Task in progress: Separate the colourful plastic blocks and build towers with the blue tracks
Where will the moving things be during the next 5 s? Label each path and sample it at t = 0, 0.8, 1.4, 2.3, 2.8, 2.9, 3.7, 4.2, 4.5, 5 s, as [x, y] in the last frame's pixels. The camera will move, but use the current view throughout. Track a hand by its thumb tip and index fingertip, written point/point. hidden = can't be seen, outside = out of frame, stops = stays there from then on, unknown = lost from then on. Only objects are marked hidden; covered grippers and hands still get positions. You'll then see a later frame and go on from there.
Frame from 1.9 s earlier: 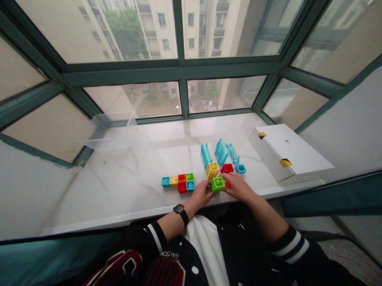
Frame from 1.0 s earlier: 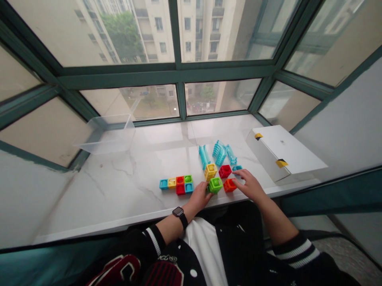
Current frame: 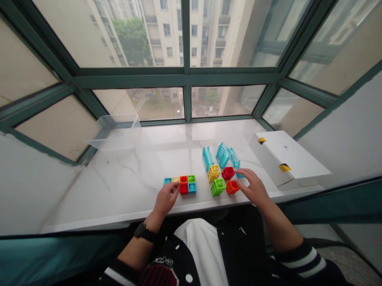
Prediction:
blue plastic cube block: [167, 181] [170, 185] [164, 189] [186, 184] [189, 185] [190, 186] [208, 179] [253, 163] [246, 168] [244, 170]
left hand: [179, 188]/[180, 185] [170, 187]/[174, 180] [165, 190]/[167, 180] [186, 189]/[183, 178] [186, 189]/[187, 180] [187, 190]/[188, 181] [191, 186]/[193, 181] [178, 183]/[179, 182] stops
right hand: [237, 180]/[234, 172] [190, 197]/[182, 185] [189, 202]/[182, 191] [189, 192]/[187, 178] [192, 192]/[188, 175] [193, 192]/[188, 177] [206, 189]/[206, 169] [248, 168]/[253, 158] [243, 171]/[247, 163] [239, 174]/[243, 167]

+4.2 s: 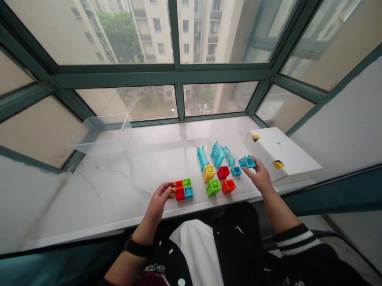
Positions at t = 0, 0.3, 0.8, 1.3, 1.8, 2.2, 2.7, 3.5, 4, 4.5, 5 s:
blue plastic cube block: [247, 162] [241, 167] stops
yellow plastic cube block: [173, 188] [173, 188] [173, 188] [173, 188] [173, 188] [173, 188] [173, 188] [173, 188] [172, 188] [171, 189] [157, 188]
left hand: [172, 187]/[173, 184] [173, 187]/[175, 185] [173, 188]/[174, 186] [174, 189]/[174, 187] [172, 189]/[173, 187] [172, 188]/[173, 187] [172, 189]/[174, 187] [169, 194]/[169, 185] [169, 194]/[175, 182] [168, 194]/[173, 182] [159, 193]/[155, 185]
right hand: [242, 167]/[248, 156] [238, 170]/[242, 161] [234, 173]/[238, 165] [234, 173]/[238, 166] [234, 174]/[238, 167] [234, 175]/[238, 169] [234, 175]/[238, 168] [257, 174]/[257, 163] [185, 198]/[176, 188] [184, 204]/[179, 188] [182, 204]/[177, 187]

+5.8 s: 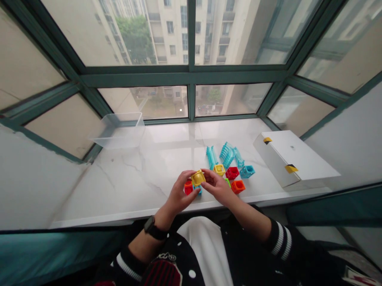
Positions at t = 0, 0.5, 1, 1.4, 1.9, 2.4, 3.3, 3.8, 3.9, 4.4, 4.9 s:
yellow plastic cube block: [198, 178] [215, 178] [233, 166] [225, 163] [221, 166] stops
left hand: [198, 188]/[197, 174] [213, 187]/[216, 171] [215, 176]/[214, 165] [216, 177]/[216, 168] [217, 177]/[217, 170] [219, 177]/[217, 171] [199, 172]/[200, 165] [191, 197]/[189, 179] [190, 196]/[190, 179] [188, 197]/[189, 180] [190, 198]/[193, 184]
right hand: [200, 183]/[200, 171] [216, 187]/[211, 172] [232, 174]/[232, 164] [227, 170]/[224, 160] [224, 172]/[221, 162] [223, 174]/[220, 163] [224, 173]/[221, 164] [229, 173]/[222, 160] [235, 172]/[227, 158] [201, 190]/[194, 186] [199, 197]/[197, 194]

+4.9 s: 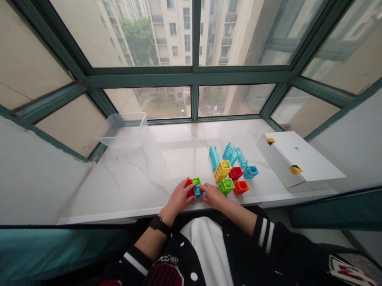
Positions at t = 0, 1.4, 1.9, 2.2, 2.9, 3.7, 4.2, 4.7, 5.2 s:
blue plastic cube block: [199, 191] [194, 185] [195, 184] [199, 183] [232, 169] [254, 168] stops
left hand: [193, 198]/[196, 184] [191, 187]/[193, 180] [195, 191]/[189, 178] [198, 194]/[192, 180] [197, 187]/[198, 179] [185, 194]/[188, 185] [185, 194]/[189, 185] [186, 195]/[189, 185] [190, 195]/[192, 183]
right hand: [202, 197]/[200, 194] [201, 191]/[201, 191] [198, 191]/[200, 175] [201, 189]/[199, 177] [228, 177]/[234, 158] [251, 171]/[257, 161] [248, 171]/[253, 164] [248, 171]/[254, 164] [248, 174]/[258, 162]

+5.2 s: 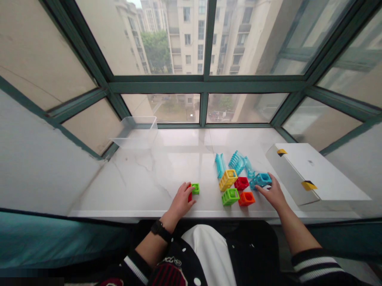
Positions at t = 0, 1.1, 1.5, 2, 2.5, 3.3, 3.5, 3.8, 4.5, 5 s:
red plastic cube block: [190, 197] [188, 196] [188, 197] [184, 201] [182, 189] [199, 188] [205, 192] [221, 198] [252, 177] [246, 178]
left hand: [193, 201]/[196, 189] [191, 200]/[188, 189] [191, 200]/[189, 189] [186, 205]/[186, 188] [180, 192]/[176, 178] [196, 196]/[194, 181] [201, 200]/[200, 186] [217, 210]/[215, 192] [196, 196]/[198, 187] [196, 196]/[198, 187]
right hand: [255, 185]/[266, 173] [198, 196]/[194, 186] [199, 196]/[194, 186] [198, 196]/[195, 186] [198, 190]/[196, 181] [199, 194]/[200, 179] [204, 198]/[203, 179] [218, 205]/[213, 190] [253, 182]/[246, 170] [248, 183]/[240, 173]

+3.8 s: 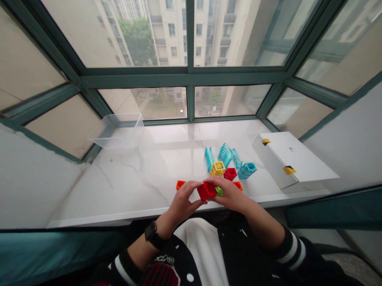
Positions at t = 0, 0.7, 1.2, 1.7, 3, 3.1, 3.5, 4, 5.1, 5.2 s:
red plastic cube block: [207, 191] [238, 167] [233, 169] stops
left hand: [207, 202]/[204, 185] [188, 191]/[190, 182] [188, 191]/[190, 182] [188, 191]/[190, 182] [185, 192]/[189, 180] [183, 191]/[186, 178] [181, 191]/[184, 183] [183, 193]/[181, 184] [184, 190]/[180, 182] [181, 187]/[177, 181]
right hand: [207, 198]/[202, 184] [240, 172]/[234, 161] [237, 174]/[229, 164] [236, 175]/[230, 163] [237, 176]/[230, 163] [238, 176]/[231, 162] [242, 177]/[234, 160] [209, 187]/[204, 174] [201, 192]/[198, 180] [202, 192]/[200, 180]

